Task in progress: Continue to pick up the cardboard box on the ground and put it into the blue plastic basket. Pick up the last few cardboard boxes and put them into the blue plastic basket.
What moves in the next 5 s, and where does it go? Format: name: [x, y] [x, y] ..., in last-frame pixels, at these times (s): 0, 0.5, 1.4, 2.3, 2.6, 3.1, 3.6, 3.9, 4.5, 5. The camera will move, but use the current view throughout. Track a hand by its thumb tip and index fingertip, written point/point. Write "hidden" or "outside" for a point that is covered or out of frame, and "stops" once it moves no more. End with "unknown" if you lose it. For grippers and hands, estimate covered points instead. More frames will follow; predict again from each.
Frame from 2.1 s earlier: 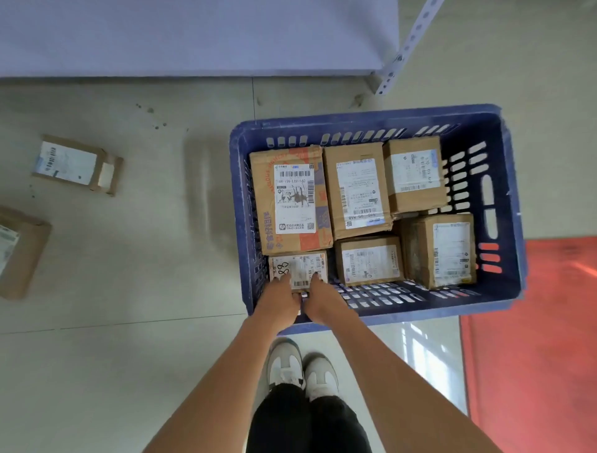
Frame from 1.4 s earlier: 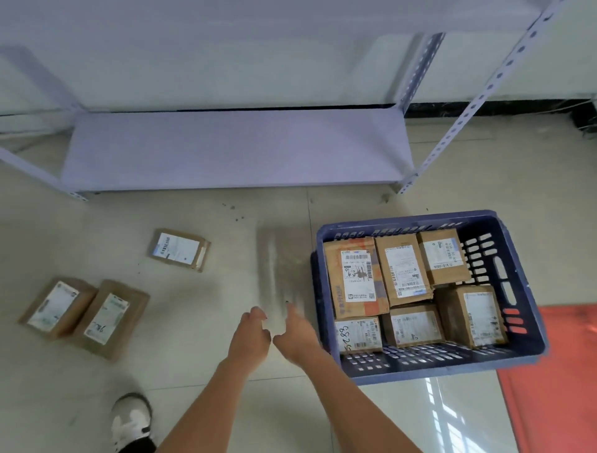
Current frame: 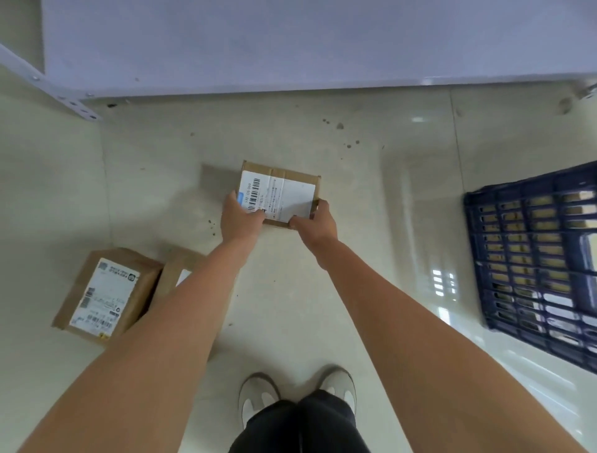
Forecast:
small cardboard box with blue-marked white label: [278, 195] [336, 239] outside outside outside outside stops
cardboard box with yellow-marked white label: [108, 296] [108, 296] [108, 296] [108, 296] [108, 296] [108, 296] [108, 296] [108, 296] [108, 296] [132, 306]
left hand: [257, 212]/[246, 196] [310, 269]/[274, 247] outside outside/[579, 327] outside/[582, 326] outside [525, 388]/[501, 354] [232, 398]/[235, 368] [80, 343]/[60, 347] [109, 338]/[100, 332]
right hand: [294, 222]/[309, 205] [374, 272]/[396, 236] outside outside outside outside outside [352, 379]/[358, 320] [133, 316]/[149, 276] [135, 321]/[154, 279]

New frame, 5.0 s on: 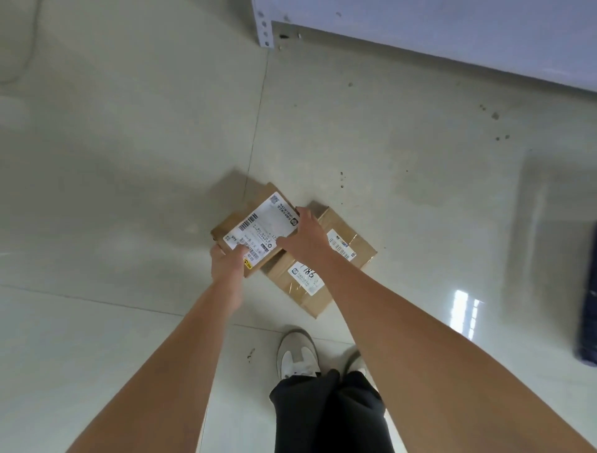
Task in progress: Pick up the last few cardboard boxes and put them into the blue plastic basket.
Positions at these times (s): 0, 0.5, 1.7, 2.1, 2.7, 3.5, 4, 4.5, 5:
cardboard box with yellow-marked white label: [258, 230] [409, 285] outside outside outside outside outside outside outside
left hand: [247, 249]/[232, 243] [407, 308]/[373, 273] outside outside outside outside outside outside [361, 368]/[339, 319]
right hand: [279, 241]/[295, 210] [473, 332]/[490, 299] outside outside outside outside outside outside [448, 372]/[455, 314]

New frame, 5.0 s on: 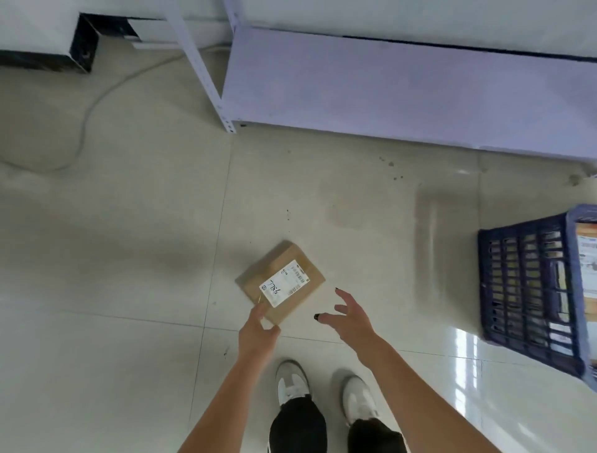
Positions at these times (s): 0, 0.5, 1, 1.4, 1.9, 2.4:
flat cardboard box marked 7786: [282, 283] [283, 285] [312, 302] [493, 271] outside [582, 253]
left hand: [273, 324]/[264, 298] [278, 303]/[259, 296] [295, 322]/[260, 304] [518, 308]/[443, 277] outside outside/[591, 244]
right hand: [315, 316]/[334, 289] [301, 292]/[317, 265] [356, 299]/[360, 282] outside outside outside

